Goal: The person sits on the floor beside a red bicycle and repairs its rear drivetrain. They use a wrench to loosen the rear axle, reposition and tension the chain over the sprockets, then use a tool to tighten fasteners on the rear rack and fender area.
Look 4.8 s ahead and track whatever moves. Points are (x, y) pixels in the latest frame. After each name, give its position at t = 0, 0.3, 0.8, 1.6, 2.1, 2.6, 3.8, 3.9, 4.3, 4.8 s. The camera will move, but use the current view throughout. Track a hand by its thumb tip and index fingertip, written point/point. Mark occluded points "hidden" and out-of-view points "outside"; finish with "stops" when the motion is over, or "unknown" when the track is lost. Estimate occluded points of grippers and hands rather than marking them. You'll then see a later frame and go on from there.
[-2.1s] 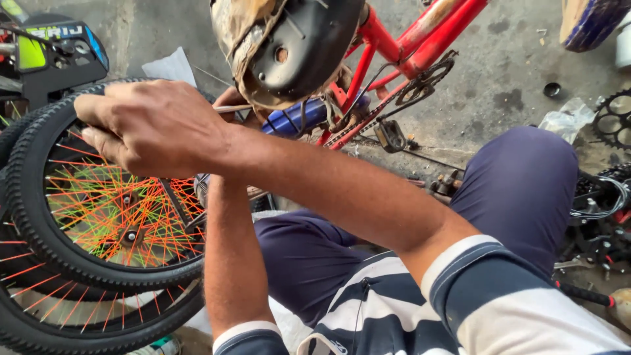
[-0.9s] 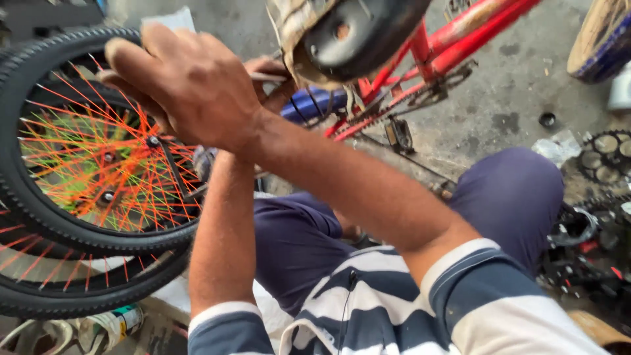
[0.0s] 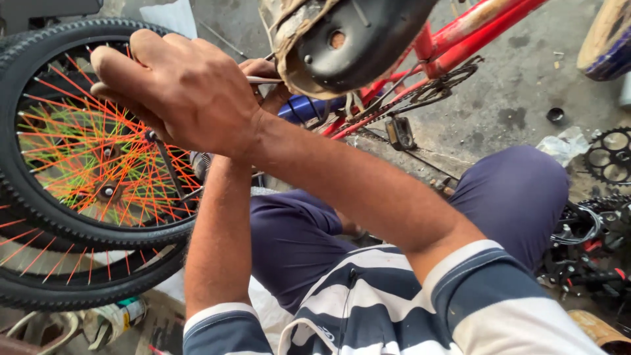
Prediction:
long red-handled screwdriver: (249, 79) (249, 83) (252, 74) hidden hidden (244, 114) (226, 60) (223, 57) (208, 65) (231, 57)
small flat metal wrench: hidden hidden hidden hidden hidden hidden (354, 95) (352, 96) (361, 158) hidden
right hand: (103, 101)/(117, 77) (104, 96)/(111, 72) (94, 96)/(103, 56) (413, 166)/(413, 161) (415, 199)/(410, 193) (467, 111)/(477, 127) (358, 103)/(351, 113) (356, 113)/(355, 124) (320, 140)/(327, 129) (181, 35)/(225, 5)

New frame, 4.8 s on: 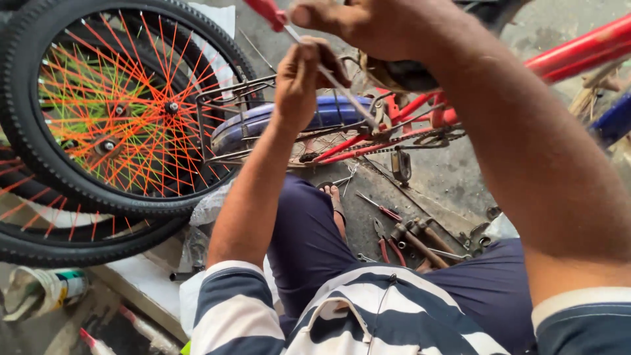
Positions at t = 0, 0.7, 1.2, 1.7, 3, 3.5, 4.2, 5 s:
long red-handled screwdriver: (311, 54) (209, 70) (291, 92) (310, 87) (325, 86) (313, 81) (320, 81) (516, 161)
left hand: (306, 50)/(326, 52) (321, 109)/(321, 91) (314, 108)/(312, 96) (312, 110)/(310, 99) (304, 105)/(306, 92) (287, 79)/(310, 80) (297, 81)/(315, 79) (330, 97)/(325, 77)
right hand: (301, 21)/(327, 15) (135, 93)/(120, 42) (158, 115)/(176, 87) (187, 103)/(216, 86) (198, 95)/(203, 81) (210, 68)/(214, 58) (210, 75)/(227, 61) (580, 131)/(564, 127)

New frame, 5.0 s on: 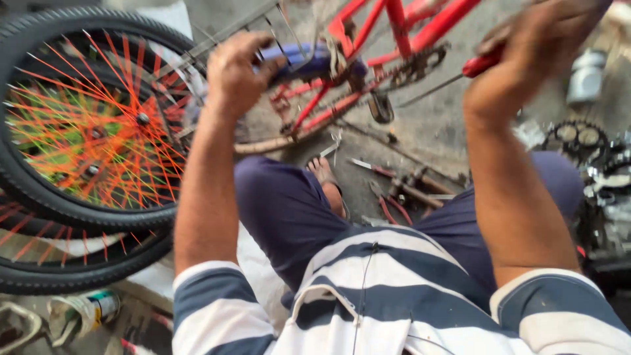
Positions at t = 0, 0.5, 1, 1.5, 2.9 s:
long red-handled screwdriver: (461, 76) (446, 165) (445, 156) (445, 156) hidden
right hand: (524, 25)/(509, 26) (420, 167)/(420, 161) (368, 228)/(372, 229) (364, 223)/(365, 220) (396, 94)/(395, 91)

